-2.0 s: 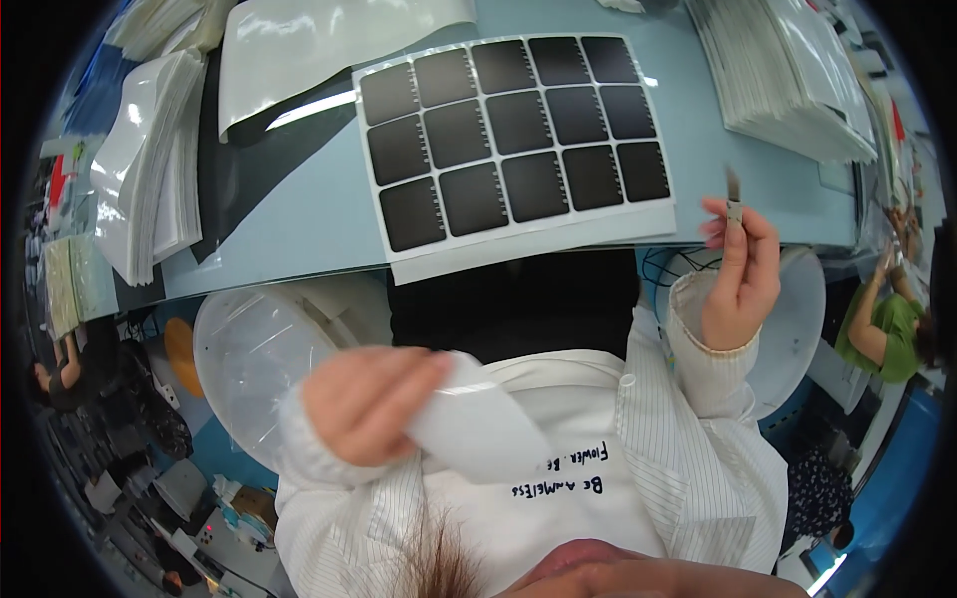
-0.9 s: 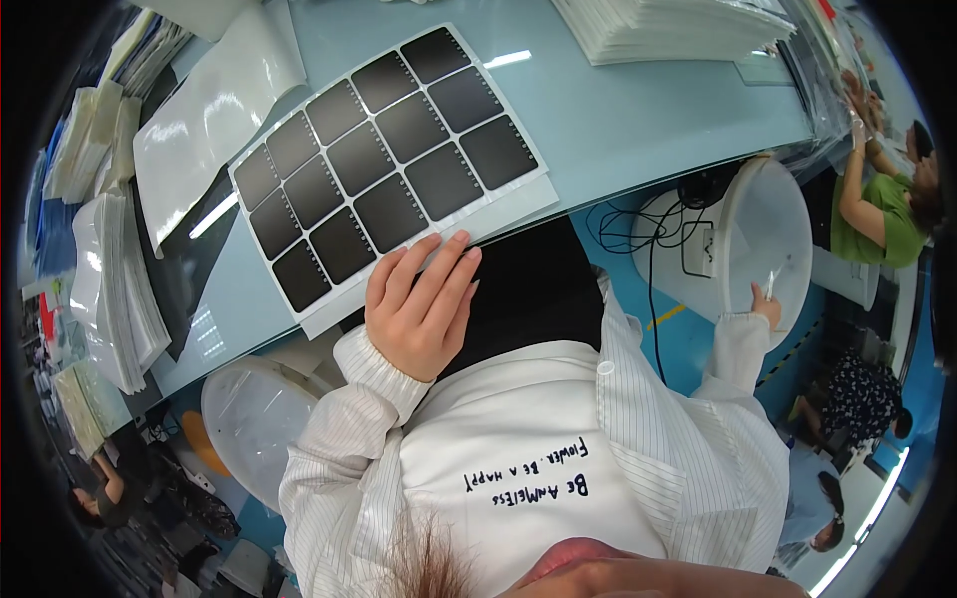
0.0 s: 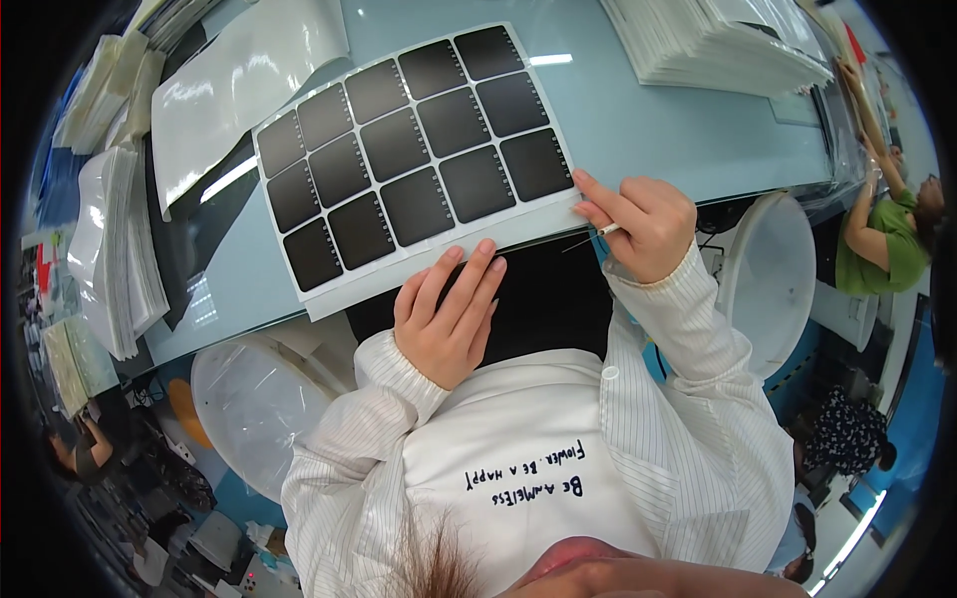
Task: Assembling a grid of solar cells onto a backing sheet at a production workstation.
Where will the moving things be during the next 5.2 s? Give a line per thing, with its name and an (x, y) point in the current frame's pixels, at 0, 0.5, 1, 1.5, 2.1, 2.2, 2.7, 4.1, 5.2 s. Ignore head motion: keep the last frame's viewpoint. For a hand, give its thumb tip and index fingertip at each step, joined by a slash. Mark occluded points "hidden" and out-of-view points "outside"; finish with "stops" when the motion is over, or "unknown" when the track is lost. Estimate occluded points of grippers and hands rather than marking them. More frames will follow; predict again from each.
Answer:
sheet with grid of black cells: (411, 155) (403, 161) (403, 156) (393, 159) (394, 175) (397, 174) (405, 171) (351, 204) (356, 205)
small craft knife: (601, 232) (609, 230) (617, 229) (619, 238) (626, 250) (628, 249) (607, 265) (340, 306) (377, 292)
glossy white backing sheet: (434, 262) (422, 267) (433, 262) (429, 269) (432, 288) (434, 285) (449, 281) (331, 325) (336, 322)

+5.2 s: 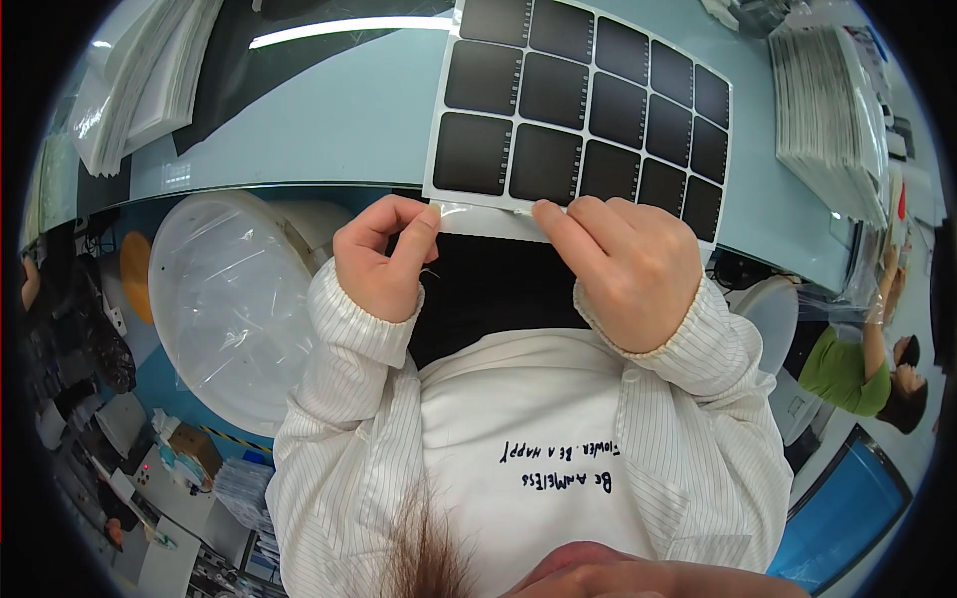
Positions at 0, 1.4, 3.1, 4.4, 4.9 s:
sheet with grid of black cells: (598, 117) (599, 122) (607, 114) (607, 105) (622, 113)
small craft knife: (522, 211) (604, 224) (683, 240) (717, 315) (757, 319)
narrow white film strip: hidden (563, 233) (585, 232) (597, 288) (738, 287)
left hand: (431, 212)/(435, 225) (528, 218)/(541, 193) (507, 204)/(529, 189) (551, 264)/(594, 258) (614, 292)/(627, 253)
right hand: (591, 246)/(554, 210) (637, 255)/(615, 218) (685, 259)/(676, 239) (660, 350)/(661, 272) (735, 319)/(735, 317)

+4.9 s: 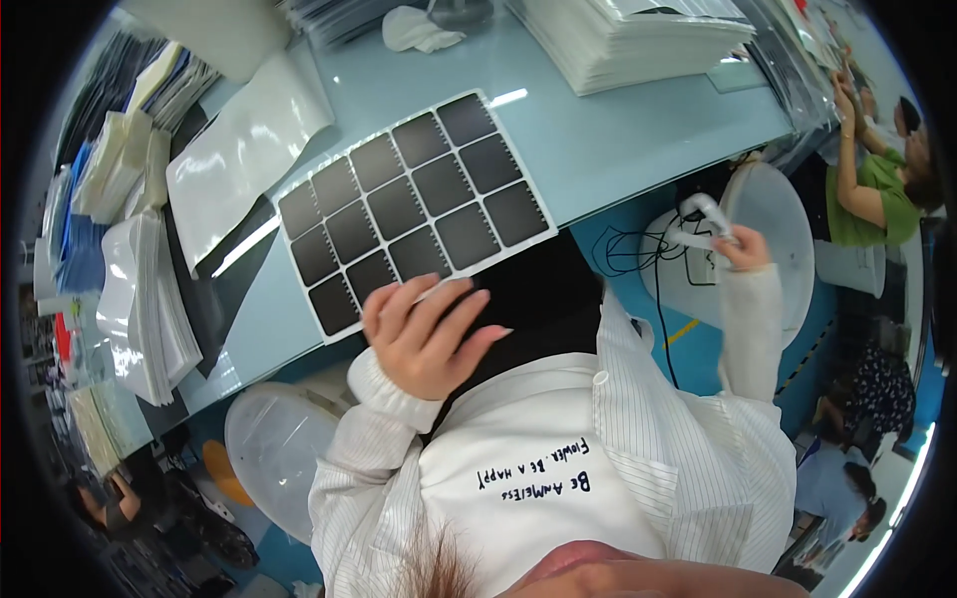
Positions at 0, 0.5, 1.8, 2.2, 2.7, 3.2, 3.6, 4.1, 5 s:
small craft knife: (724, 233) (719, 194) (565, 91) stops
glossy white backing sheet: hidden hidden (474, 249) (460, 265) (530, 112) outside outside outside outside
left hand: (497, 327)/(476, 296) (377, 334)/(334, 289) (300, 312)/(296, 296) (304, 314)/(296, 302) (322, 326)/(318, 307) (337, 324)/(334, 309) (336, 330)/(330, 312) (333, 336)/(331, 312) (338, 329)/(334, 308)
right hand: (713, 247)/(714, 245) (713, 201)/(720, 176) (569, 168)/(537, 188) (553, 182)/(528, 180) (577, 114)/(562, 104) outside outside unknown

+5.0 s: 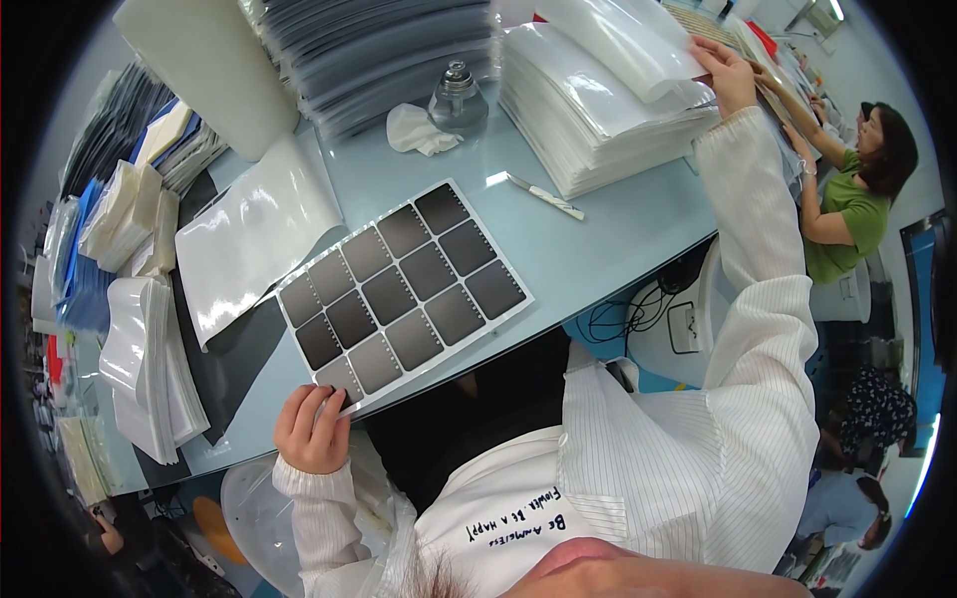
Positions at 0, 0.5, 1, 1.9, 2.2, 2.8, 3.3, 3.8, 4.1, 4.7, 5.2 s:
glossy white backing sheet: (628, 42) (485, 110) (612, 61) (603, 65) stops
glossy white film sheet: (254, 235) (254, 235) (254, 235) (254, 235) (253, 226) (254, 229) (202, 244) (212, 232) (172, 275) (254, 376) (420, 335)
curled glossy white sheet: hidden hidden hidden hidden hidden hidden hidden hidden (245, 247) (219, 281) (219, 281)
left hand: (340, 412)/(337, 393) (344, 410)/(336, 392) (341, 411)/(336, 390) (243, 323)/(223, 288) (219, 302)/(214, 282) (222, 299)/(219, 291) (186, 272)/(180, 267) (155, 258)/(149, 260) (125, 301)/(123, 317) (190, 390)/(153, 387) (347, 447)/(359, 424)
right hand: (690, 46)/(685, 36) (642, 15)/(635, 3) (697, 56)/(698, 50) (495, 327)/(452, 267) (483, 335)/(442, 273) (500, 361)/(465, 297) (506, 289)/(490, 235) (380, 270)/(380, 249) (265, 254)/(299, 253) (295, 292)/(273, 347) (474, 306)/(466, 271)

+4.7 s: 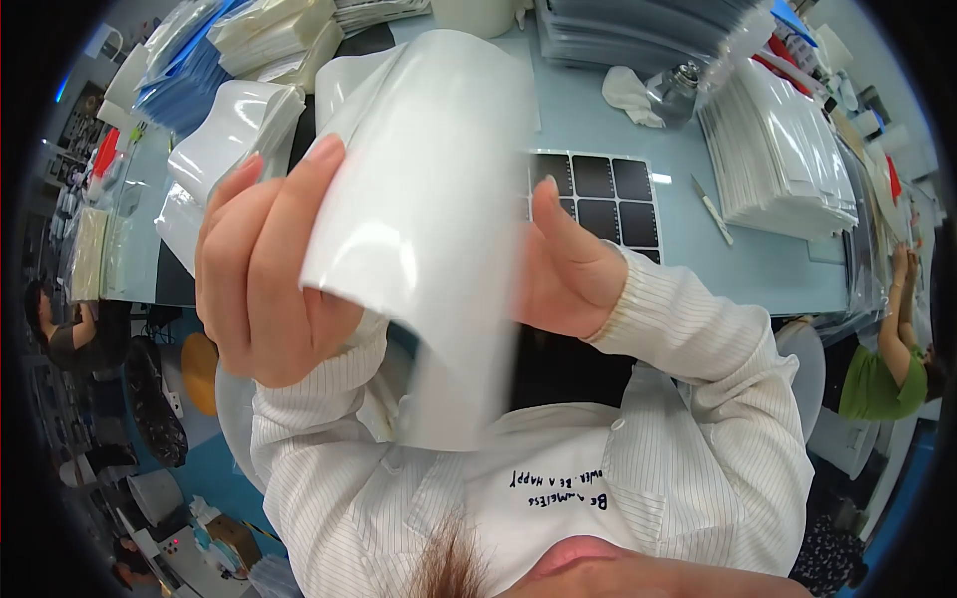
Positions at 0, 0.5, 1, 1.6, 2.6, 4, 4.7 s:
glossy white film sheet: (426, 224) (571, 274) (523, 299) (515, 270) (521, 255) (551, 289) (501, 215)
left hand: (373, 192)/(319, 160) (439, 348)/(474, 330) (363, 296)/(396, 264) (395, 273)/(337, 209) (390, 260)/(382, 208) (486, 333)/(493, 224) (340, 237)/(356, 211)
right hand: (552, 166)/(437, 209) (639, 273)/(627, 240) (630, 292)/(629, 235) (640, 262)/(642, 219) (650, 238)/(649, 234) (612, 264)/(590, 245) (643, 324)/(610, 290)

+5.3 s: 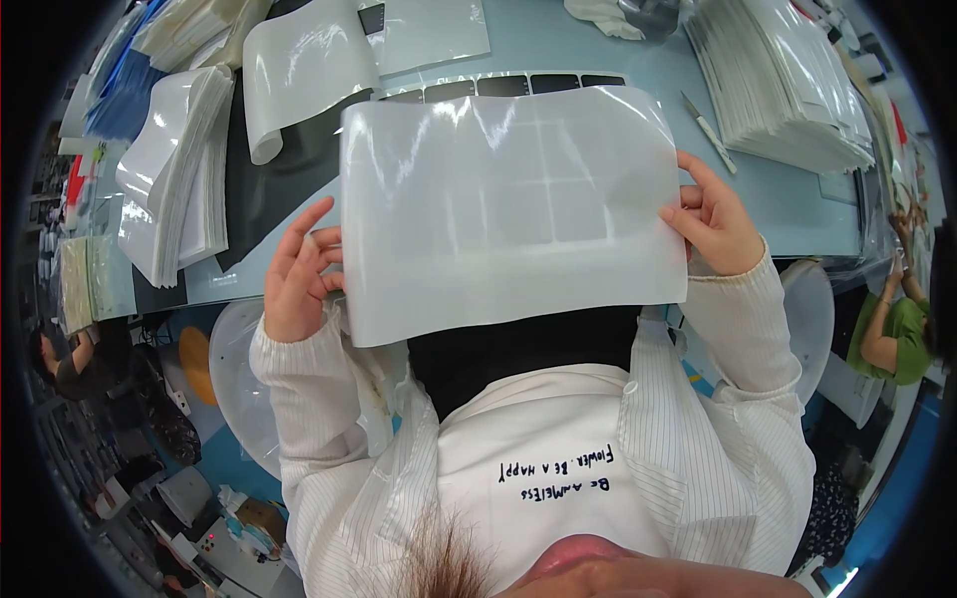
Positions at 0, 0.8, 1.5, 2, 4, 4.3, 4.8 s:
sheet with grid of black cells: (505, 164) (505, 164) (505, 164) (505, 164) (415, 167) (277, 227) (211, 233)
glossy white film sheet: (511, 209) (532, 180) (528, 178) (538, 180) (534, 174) (524, 174) (548, 167)
left hand: (326, 250)/(324, 202) (387, 207)/(380, 155) (388, 206)/(383, 155) (340, 265)/(346, 263) (340, 156)/(346, 164) (168, 252)/(173, 229) (53, 354)/(58, 299)
right hand: (667, 212)/(659, 157) (694, 196)/(700, 141) (716, 235)/(738, 192) (497, 285)/(485, 189) (506, 272)/(496, 180) (493, 275)/(481, 181) (506, 244)/(505, 171)

